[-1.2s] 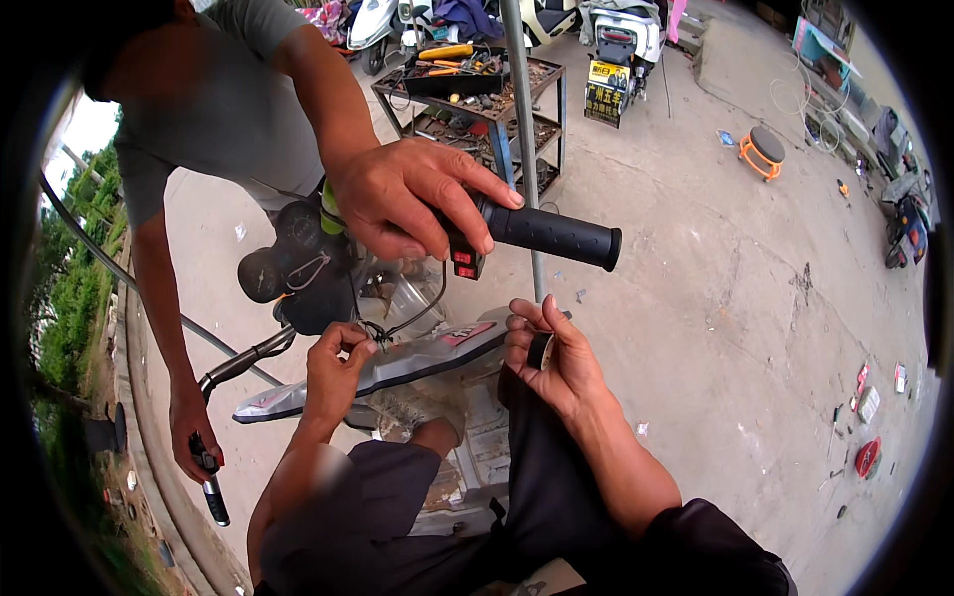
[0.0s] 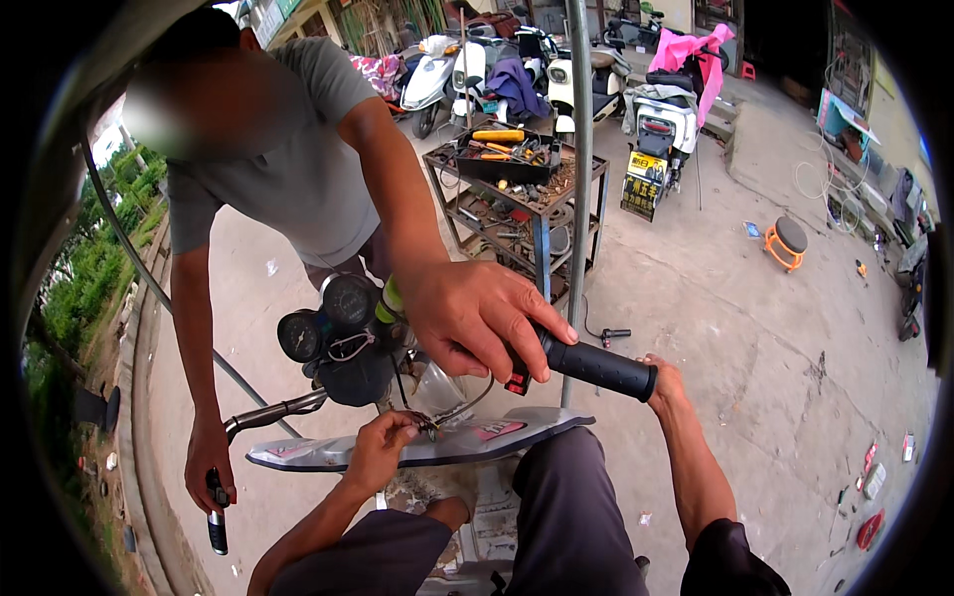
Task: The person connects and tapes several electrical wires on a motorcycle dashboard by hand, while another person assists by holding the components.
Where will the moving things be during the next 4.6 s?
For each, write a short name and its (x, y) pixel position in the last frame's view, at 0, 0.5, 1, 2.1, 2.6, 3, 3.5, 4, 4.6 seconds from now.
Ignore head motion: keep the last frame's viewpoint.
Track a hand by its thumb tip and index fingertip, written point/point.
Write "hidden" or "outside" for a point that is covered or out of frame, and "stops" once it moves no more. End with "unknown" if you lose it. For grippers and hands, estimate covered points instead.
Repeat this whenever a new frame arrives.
bundle of colored wires with black sheath: (426, 425) (404, 439) (365, 462) (418, 440) (410, 439) (393, 448) (392, 427) (393, 433) (375, 451)
left hand: (414, 430)/(412, 427) (385, 431)/(387, 434) (336, 461)/(347, 454) (403, 455)/(408, 427) (391, 441)/(394, 430) (386, 433)/(387, 424) (385, 455)/(363, 404) (373, 438)/(376, 421) (359, 444)/(366, 431)
right hand: (645, 359)/(644, 351) (565, 438)/(560, 432) (381, 474)/(384, 461) (438, 440)/(441, 434) (432, 443)/(436, 437) (404, 461)/(410, 452) (409, 445)/(417, 452) (402, 446)/(420, 454) (378, 462)/(396, 478)

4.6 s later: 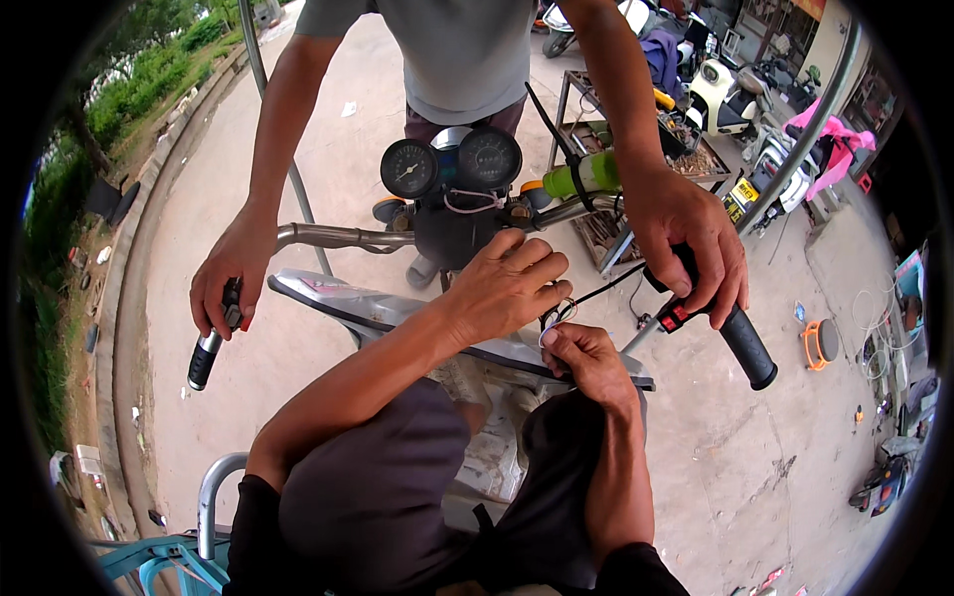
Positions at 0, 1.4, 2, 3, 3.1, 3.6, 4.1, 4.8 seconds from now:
bundle of colored wires with black sheath: (553, 316) (497, 336) (511, 331) (550, 322) (555, 316) (544, 286) (539, 213) (548, 197)
left hand: (543, 299)/(562, 286) (492, 354)/(490, 334) (487, 339)/(494, 324) (545, 320)/(544, 313) (548, 322)/(553, 309) (541, 266)/(547, 256) (532, 213)/(540, 200) (548, 168)/(558, 166)
right hand: (547, 331)/(550, 359) (528, 357)/(508, 323) (530, 336)/(521, 325) (561, 337)/(557, 326) (564, 327)/(560, 317) (539, 300)/(541, 286) (526, 227)/(531, 222) (549, 228)/(555, 213)

